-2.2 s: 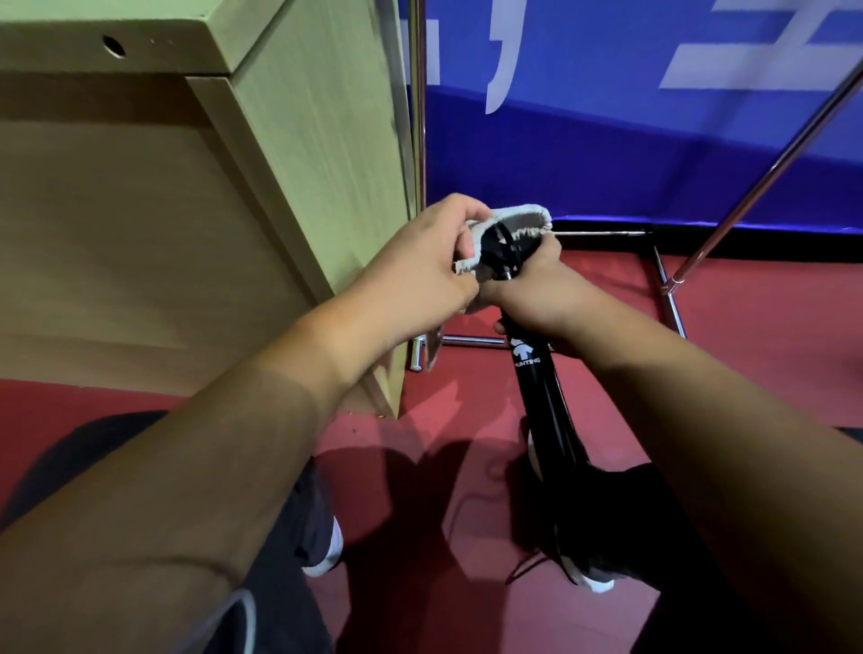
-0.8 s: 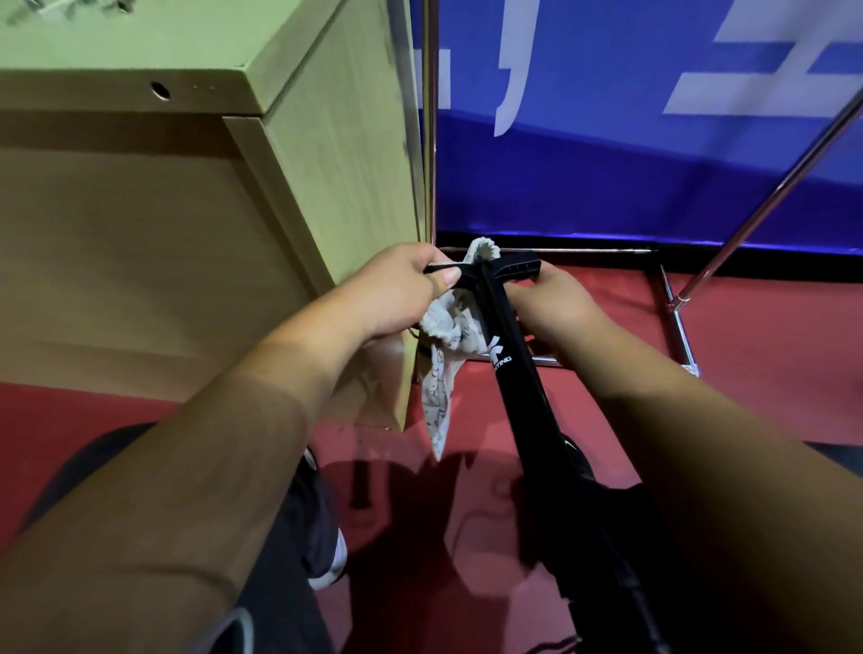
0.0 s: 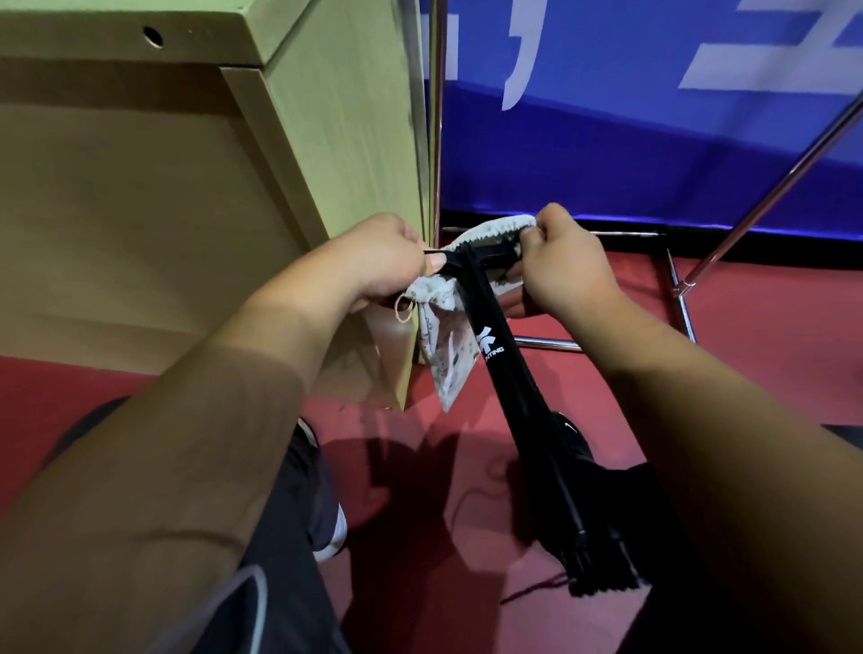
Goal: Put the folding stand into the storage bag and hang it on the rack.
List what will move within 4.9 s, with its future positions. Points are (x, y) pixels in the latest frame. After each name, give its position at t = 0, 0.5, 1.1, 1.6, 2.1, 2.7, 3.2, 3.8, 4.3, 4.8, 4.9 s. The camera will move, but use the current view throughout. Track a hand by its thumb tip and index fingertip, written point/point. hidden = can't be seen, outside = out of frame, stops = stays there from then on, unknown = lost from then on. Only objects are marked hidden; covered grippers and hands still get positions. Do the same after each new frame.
black folding pump-like stand: (519, 398) (507, 393) (527, 379) (540, 358) (534, 282) (475, 188) (518, 236) (484, 390) (437, 325) (473, 325) (480, 338)
small-patterned cream drawstring bag: (450, 324) (424, 301) (417, 322) (430, 317) (435, 347) (429, 362) (440, 363) (446, 354) (495, 317) (475, 280) (481, 290)
left hand: (438, 265)/(430, 266) (435, 249)/(420, 253) (451, 221)/(456, 232) (465, 280)/(491, 265) (471, 305)/(500, 279) (472, 275)/(478, 244) (497, 249)/(479, 234) (484, 332)/(496, 280) (432, 265)/(429, 265) (446, 234)/(436, 251) (452, 248)/(435, 260)
right hand: (532, 229)/(530, 244) (461, 300)/(467, 312) (458, 320)/(496, 238) (482, 285)/(493, 292) (508, 287)/(487, 302) (484, 295)/(493, 334) (513, 283)/(508, 296) (516, 280)/(492, 276) (532, 246)/(529, 268) (537, 241)/(539, 262) (540, 247)/(542, 268)

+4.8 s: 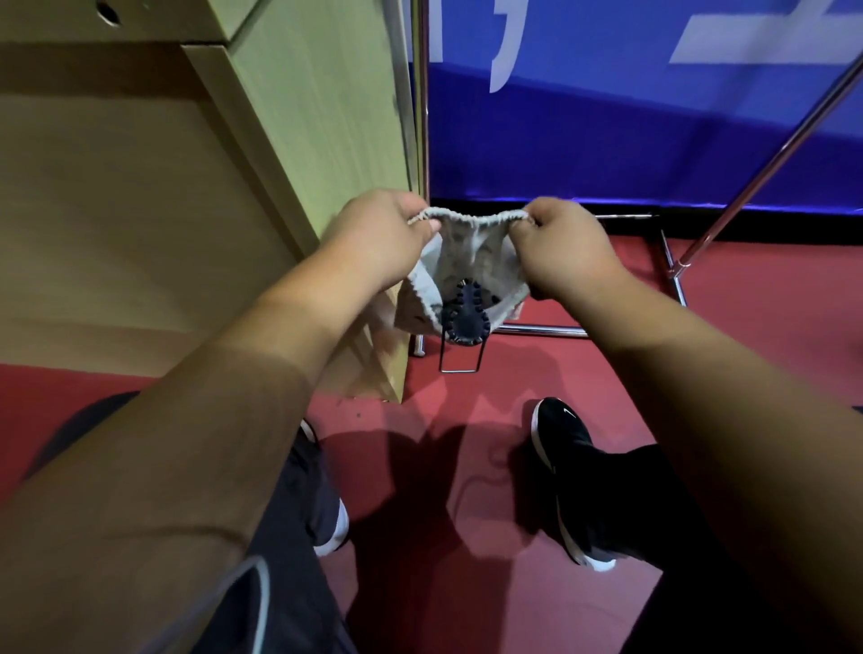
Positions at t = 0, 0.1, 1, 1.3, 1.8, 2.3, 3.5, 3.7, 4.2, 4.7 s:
black folding pump-like stand: (465, 313) (473, 325) (469, 338) (510, 328) (494, 277) (502, 249) (487, 302) (475, 299) (478, 306) (488, 267)
small-patterned cream drawstring bag: (465, 267) (472, 277) (453, 354) (466, 325) (509, 304) (475, 311) (478, 352) (489, 354) (493, 377) (477, 312)
left hand: (434, 220)/(425, 238) (441, 234)/(424, 247) (411, 290)/(391, 291) (455, 196)/(447, 221) (476, 127)/(464, 182) (373, 85)/(417, 133) (402, 101)/(409, 236) (439, 125)/(390, 235) (442, 131)/(429, 245) (467, 167)/(467, 195)
right hand: (528, 224)/(530, 245) (531, 230)/(533, 251) (514, 292)/(552, 312) (552, 241)/(534, 247) (578, 146)/(566, 208) (639, 156)/(613, 165) (626, 144)/(605, 233) (588, 153)/(602, 238) (592, 114)/(595, 209) (536, 149)/(520, 203)

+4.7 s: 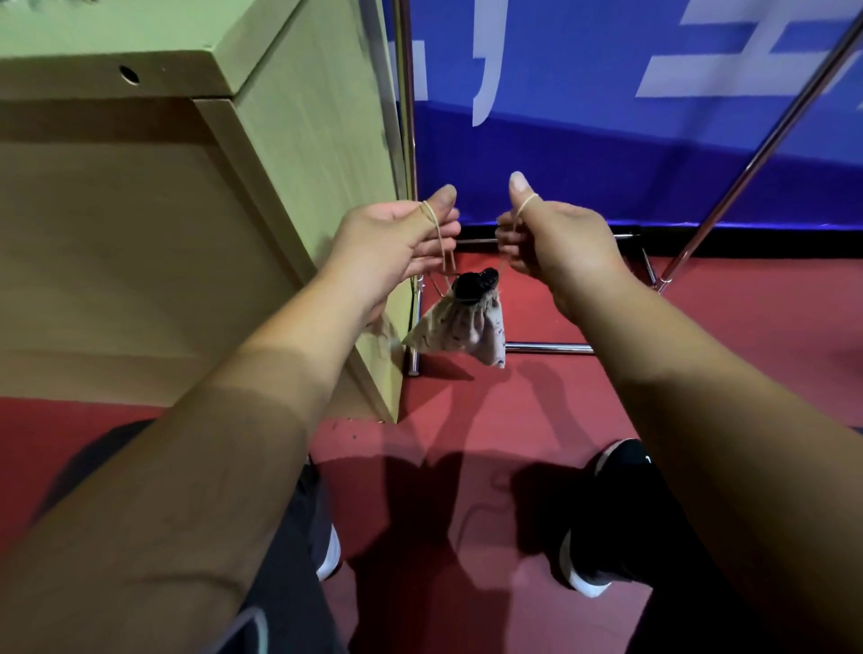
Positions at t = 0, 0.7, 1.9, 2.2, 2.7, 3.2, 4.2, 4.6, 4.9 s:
black folding pump-like stand: (473, 286) (469, 342) (506, 353) (512, 289) (510, 41) outside outside outside outside
small-patterned cream drawstring bag: (464, 328) (468, 400) (479, 441) (466, 420) (496, 220) (446, 181) (478, 60) (486, 91) (492, 36)
left hand: (449, 195)/(451, 220) (491, 246)/(483, 255) (478, 229)/(488, 250) (483, 9)/(494, 39) outside outside outside outside outside
right hand: (512, 177)/(500, 226) (474, 249)/(455, 252) (508, 197)/(508, 233) outside/(532, 5) outside outside outside outside outside

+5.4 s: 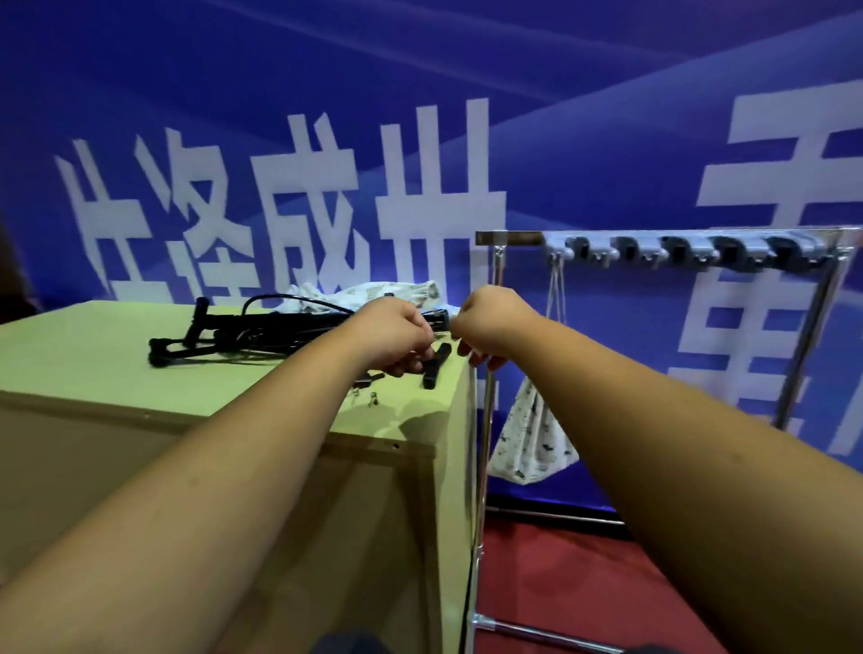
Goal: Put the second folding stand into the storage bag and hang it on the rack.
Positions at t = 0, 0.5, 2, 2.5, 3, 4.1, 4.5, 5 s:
leaf-print drawstring bag: (371, 294) (371, 294) (415, 256) (403, 273) (402, 441) (343, 547) (353, 553) (381, 569)
left hand: (423, 337)/(429, 342) (365, 306)/(370, 311) (416, 240)/(404, 213) (397, 163)/(409, 171) (360, 291)/(378, 295) (347, 450)/(351, 461) (358, 465)/(361, 476) (384, 487)/(396, 485)
right hand: (460, 326)/(462, 341) (437, 314)/(434, 328) (432, 235)/(401, 199) (455, 139)/(422, 129) (457, 318)/(472, 332) (377, 406)/(393, 406) (376, 394)/(387, 407) (397, 396)/(402, 401)

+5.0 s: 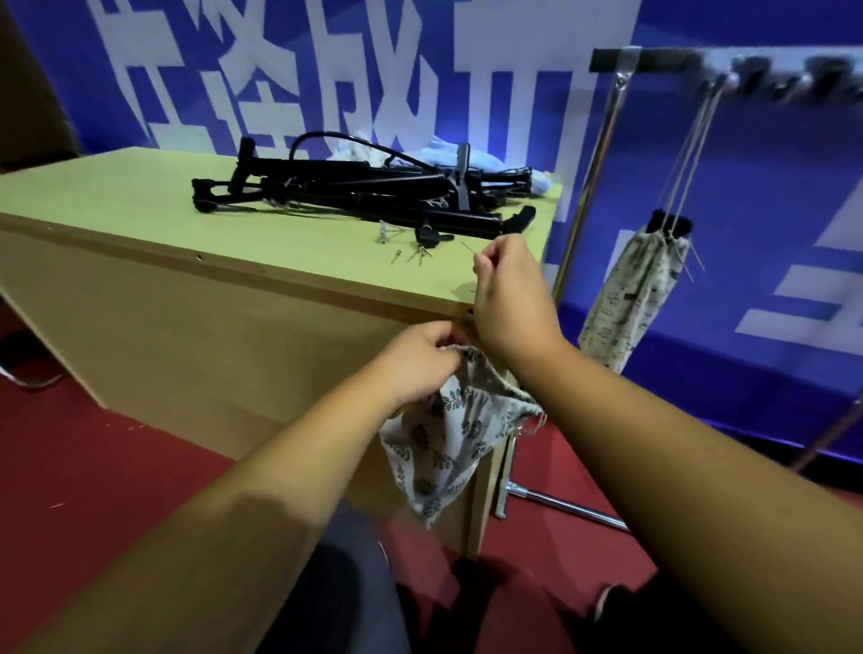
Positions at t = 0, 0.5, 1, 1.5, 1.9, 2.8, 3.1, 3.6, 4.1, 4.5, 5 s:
leaf-print drawstring bag: (452, 434) (520, 501) (552, 532) (551, 532) (534, 555) (525, 557) stops
black folding pump-like stand: (344, 187) (344, 187) (344, 187) (344, 187) (344, 187) (344, 187) (344, 187) (344, 187) (352, 181) (352, 186) (370, 122)
left hand: (456, 355)/(470, 354) (544, 412)/(557, 415) (550, 458)/(562, 461) (536, 466)/(538, 473) (531, 467)/(533, 473) (536, 408)/(545, 417) (522, 297)/(536, 312) (423, 221)/(436, 230) (340, 216)/(339, 210) (346, 207)/(321, 187) (356, 160)/(327, 114)
right hand: (484, 251)/(487, 259) (584, 420)/(586, 428) (614, 488)/(595, 471) (618, 487)/(598, 440) (594, 482)/(578, 466) (582, 401)/(563, 397) (585, 296)/(560, 296) (497, 195)/(480, 195) (412, 178)/(398, 170) (402, 184)/(402, 177) (429, 142)/(425, 118)

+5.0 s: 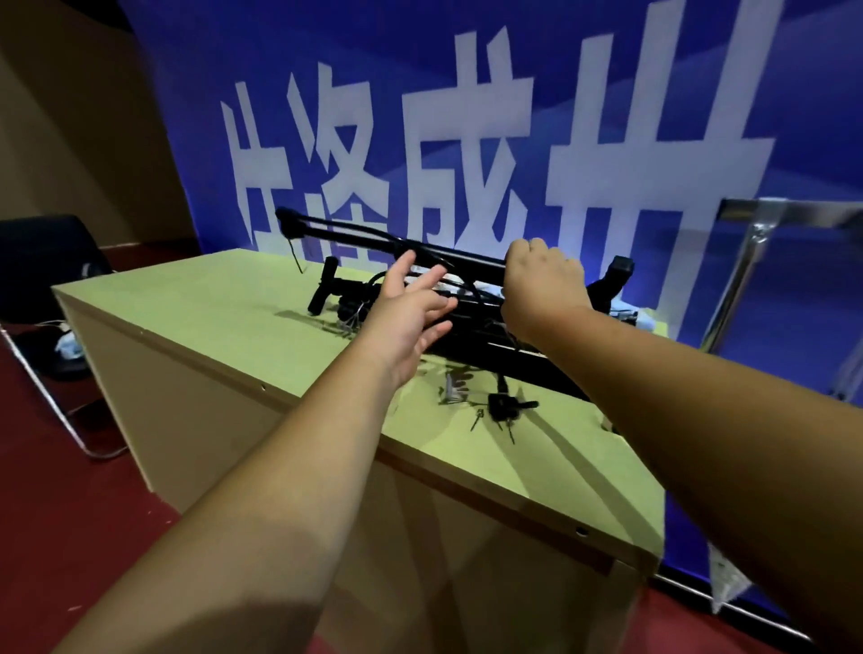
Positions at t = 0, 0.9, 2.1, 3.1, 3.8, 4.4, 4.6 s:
black folding pump-like stand: (458, 263) (668, 117) outside (800, 616) outside (829, 640) (829, 640)
left hand: (442, 310)/(416, 259) (611, 170)/(603, 172) outside (775, 649)/(760, 626) outside outside outside
right hand: (523, 291)/(521, 266) (655, 282)/(677, 275) outside (777, 634)/(755, 630) (784, 640)/(771, 627) (820, 609)/(800, 614) (825, 605)/(786, 607)

